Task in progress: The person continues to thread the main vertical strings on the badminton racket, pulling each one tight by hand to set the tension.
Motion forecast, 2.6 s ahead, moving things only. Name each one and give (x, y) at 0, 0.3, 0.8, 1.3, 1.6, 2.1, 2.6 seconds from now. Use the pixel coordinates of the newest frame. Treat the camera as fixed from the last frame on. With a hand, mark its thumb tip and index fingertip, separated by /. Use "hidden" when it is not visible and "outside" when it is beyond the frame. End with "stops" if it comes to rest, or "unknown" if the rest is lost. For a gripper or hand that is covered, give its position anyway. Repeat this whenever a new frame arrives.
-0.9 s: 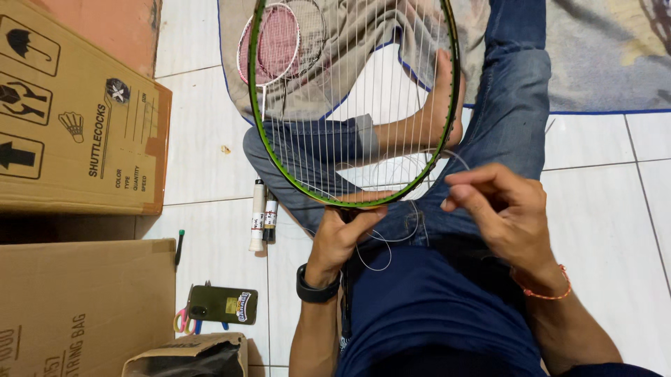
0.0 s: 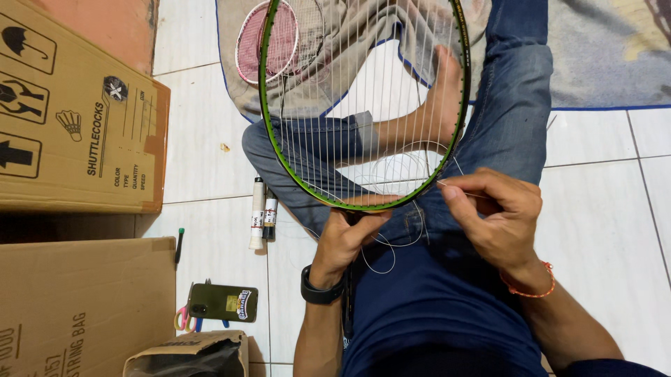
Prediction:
green and black badminton racket: (363, 96) (370, 100) (375, 105) (383, 109) (385, 116) (415, 179) (423, 187)
white racket string: (438, 176) (432, 172) (426, 172) (428, 176) (424, 190) (481, 184) (478, 189)
left hand: (390, 216)/(399, 196) (395, 216)/(403, 195) (399, 217)/(408, 201) (403, 218)/(413, 204) (401, 227)/(413, 216) (397, 264)/(413, 257) (379, 286)/(388, 246)
right hand: (444, 184)/(440, 187) (446, 186)/(435, 166) (447, 184)/(442, 146) (433, 173)/(441, 146) (434, 189)/(438, 157) (497, 141)/(510, 122) (506, 156)/(501, 122)

